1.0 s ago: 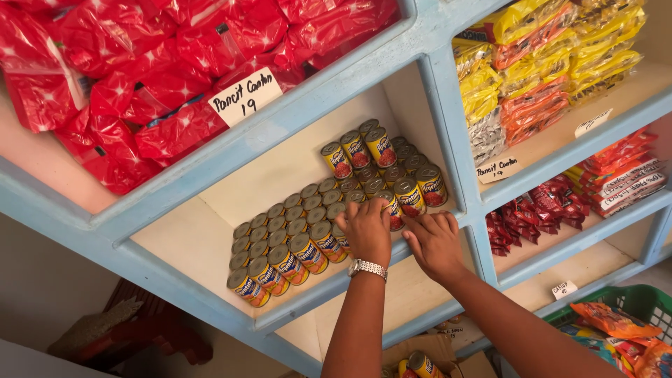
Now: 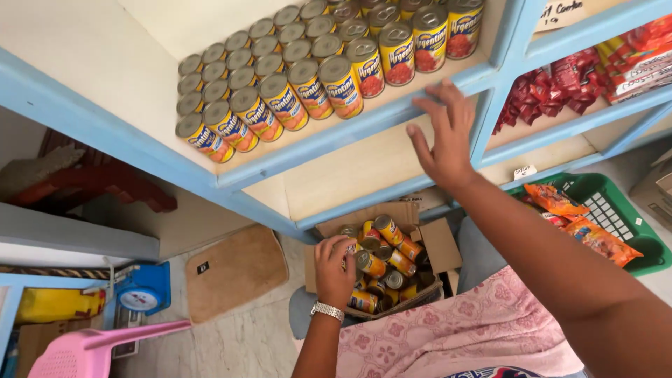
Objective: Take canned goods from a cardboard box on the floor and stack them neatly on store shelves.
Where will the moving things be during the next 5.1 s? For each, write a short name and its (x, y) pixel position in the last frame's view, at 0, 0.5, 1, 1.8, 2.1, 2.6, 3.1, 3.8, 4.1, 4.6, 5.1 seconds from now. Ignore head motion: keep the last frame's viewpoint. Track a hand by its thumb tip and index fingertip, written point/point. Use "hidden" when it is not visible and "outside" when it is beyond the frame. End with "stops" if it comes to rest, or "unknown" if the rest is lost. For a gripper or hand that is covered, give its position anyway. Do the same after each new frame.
yellow Argentina corned beef can: (371, 264) (371, 264) (371, 264) (372, 268) (374, 263) (376, 267) (369, 267) (370, 271) (375, 278) (380, 281) (388, 239)
left hand: (351, 252)/(355, 241) (353, 272)/(350, 259) (366, 278)/(365, 260) (359, 285)/(365, 263) (360, 288)/(364, 260) (358, 288)/(361, 258) (357, 274)/(353, 262) (358, 281)/(354, 261) (361, 286)/(359, 276) (372, 281)/(368, 273) (380, 247)/(372, 243)
right hand: (411, 126)/(418, 101) (392, 258)/(385, 240) (396, 302)/(379, 274) (391, 282)/(383, 275) (396, 266)/(388, 260) (394, 264)/(385, 255) (392, 267)/(384, 255) (392, 272)/(386, 266) (393, 282)/(388, 272) (396, 290)/(388, 275) (402, 254)/(396, 234)

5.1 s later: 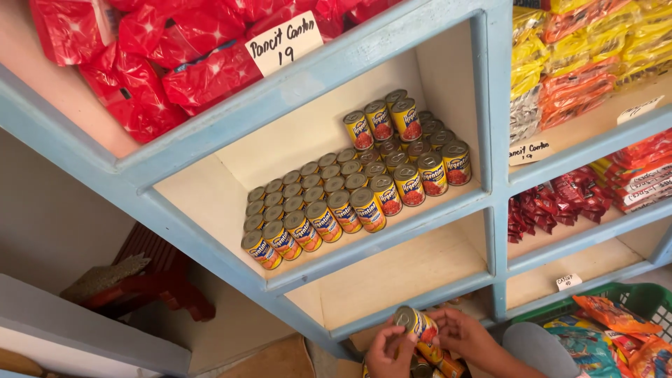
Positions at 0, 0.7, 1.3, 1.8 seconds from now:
yellow Argentina corned beef can: (417, 324) (404, 207) (390, 156) (384, 144)
left hand: (412, 337)/(404, 332) (398, 217)/(387, 212) (385, 157)/(378, 151) (379, 144)/(375, 138)
right hand: (434, 342)/(426, 321) (426, 233)/(425, 209) (416, 175)/(404, 158) (400, 176)/(395, 153)

